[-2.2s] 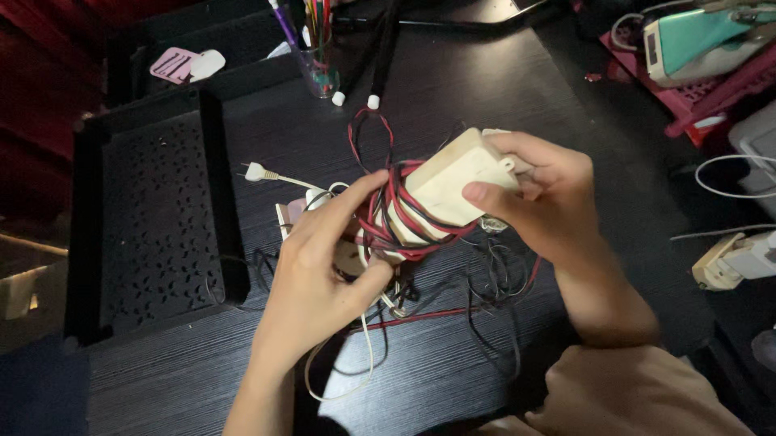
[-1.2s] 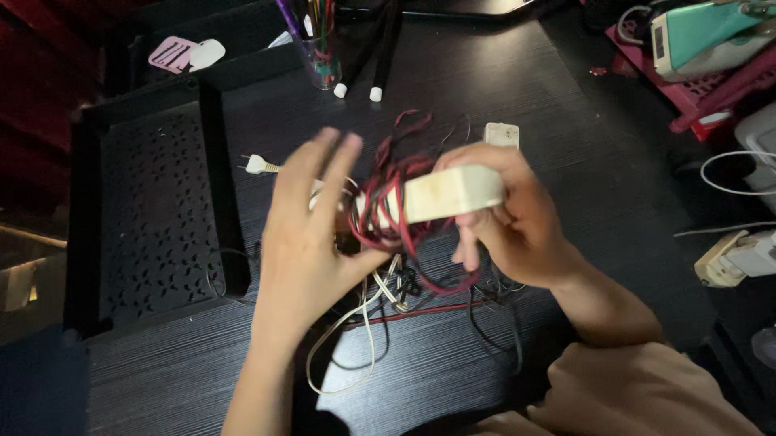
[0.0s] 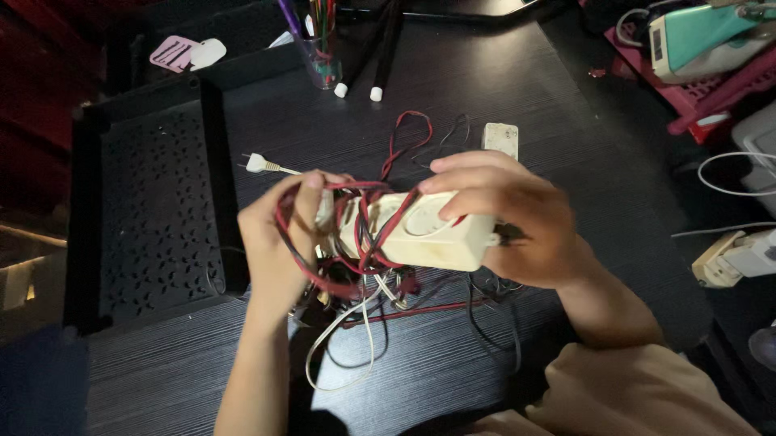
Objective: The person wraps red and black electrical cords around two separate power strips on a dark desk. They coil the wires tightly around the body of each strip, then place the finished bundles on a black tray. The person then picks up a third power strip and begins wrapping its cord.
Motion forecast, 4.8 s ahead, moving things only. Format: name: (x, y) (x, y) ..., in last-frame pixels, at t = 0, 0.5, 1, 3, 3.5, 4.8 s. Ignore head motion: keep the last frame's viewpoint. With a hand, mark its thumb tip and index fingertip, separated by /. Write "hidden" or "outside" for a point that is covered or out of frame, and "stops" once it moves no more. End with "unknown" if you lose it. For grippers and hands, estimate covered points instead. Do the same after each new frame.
cream power strip with red and black cord: (415, 228) (515, 123) (461, 180) (704, 66) (610, 146) (502, 180)
left hand: (323, 179)/(338, 176) (209, 164)/(224, 163) (374, 252)/(335, 160) outside (253, 212)/(248, 234) (285, 173)/(276, 143)
right hand: (474, 231)/(450, 213) (552, 145)/(603, 109) (504, 187)/(521, 133) (739, 30)/(704, 45) (591, 60)/(595, 91) (464, 96)/(473, 109)

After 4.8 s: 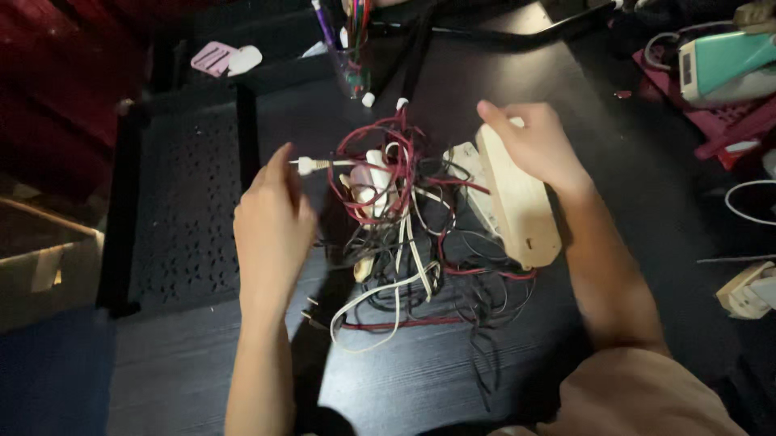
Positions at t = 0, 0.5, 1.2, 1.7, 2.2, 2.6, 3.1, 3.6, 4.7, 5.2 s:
cream power strip with red and black cord: (519, 196) (481, 129) (590, 36) (454, 155) (438, 198) (466, 141) (565, 64) (629, 64) (426, 223) (475, 122)
left hand: (307, 178)/(300, 149) (464, 194)/(449, 134) (456, 214)/(458, 174) (378, 159)/(348, 157) (327, 140)/(372, 163) (391, 165)/(392, 156) (356, 162)/(378, 160) (388, 199)/(392, 204) (266, 150)/(251, 133) (358, 129)/(350, 107)
right hand: (485, 111)/(494, 124) (590, 41)/(541, 40) (572, 35)/outside (439, 189)/(445, 96) (442, 236)/(419, 122) (510, 166)/(461, 87) (621, 18)/(517, 29) (705, 22)/(553, 26) (415, 246)/(413, 199) (506, 138)/(500, 60)

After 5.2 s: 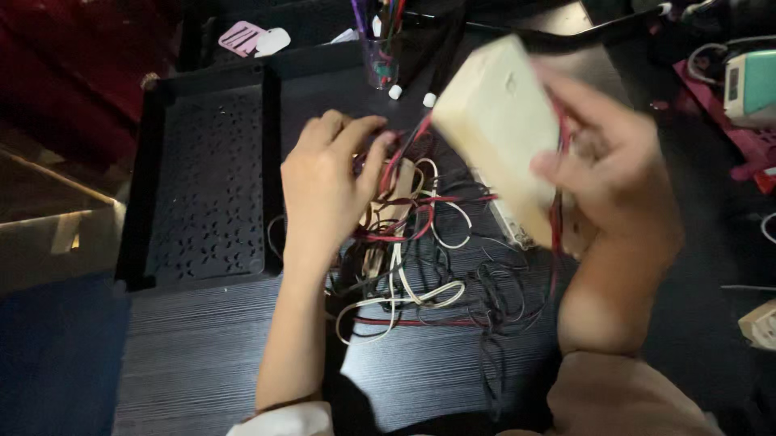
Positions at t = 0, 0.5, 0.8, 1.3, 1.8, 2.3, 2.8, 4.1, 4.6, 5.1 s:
cream power strip with red and black cord: (509, 139) (531, 82) (402, 164) (396, 173) (400, 179) (408, 185) (409, 187) (406, 192) (453, 198) (612, 133)
left hand: (385, 140)/(378, 117) (455, 211)/(421, 132) (440, 169)/(417, 123) (411, 169)/(406, 164) (416, 176)/(408, 165) (424, 183)/(417, 171) (424, 181)/(416, 169) (423, 189)/(413, 167) (479, 244)/(459, 184) (438, 241)/(462, 214)
right hand: (542, 159)/(541, 75) (515, 103)/(578, 62) (433, 139)/(432, 101) outside outside (503, 146)/(508, 115) (469, 237)/(472, 235) (480, 233)/(483, 215) (445, 263)/(480, 175) (529, 175)/(616, 133)

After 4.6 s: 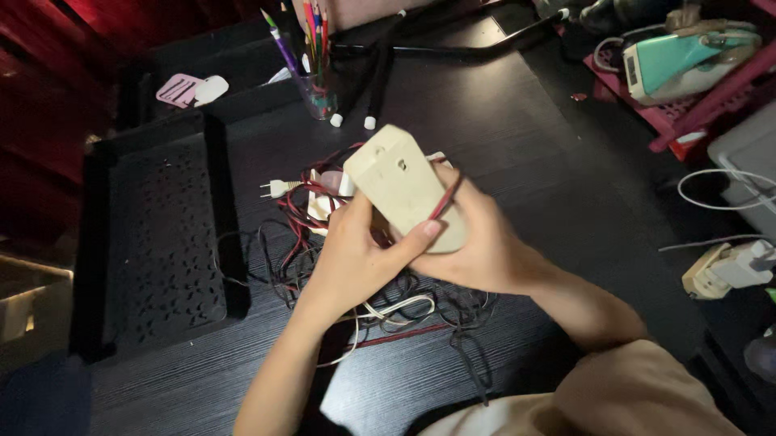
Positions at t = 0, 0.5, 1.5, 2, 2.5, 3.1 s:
cream power strip with red and black cord: (406, 194) (536, 120) (424, 244) (419, 227) (471, 128) (522, 86)
left hand: (434, 231)/(410, 181) (401, 237)/(420, 210) (422, 265)/(390, 219) (377, 203)/(394, 203) (332, 187)/(325, 161) (389, 191)/(388, 183)
right hand: (409, 255)/(427, 170) (474, 165)/(540, 120) (464, 281)/(424, 229) (455, 279)/(435, 183) (471, 198)/(502, 100) (485, 140)/(554, 73)

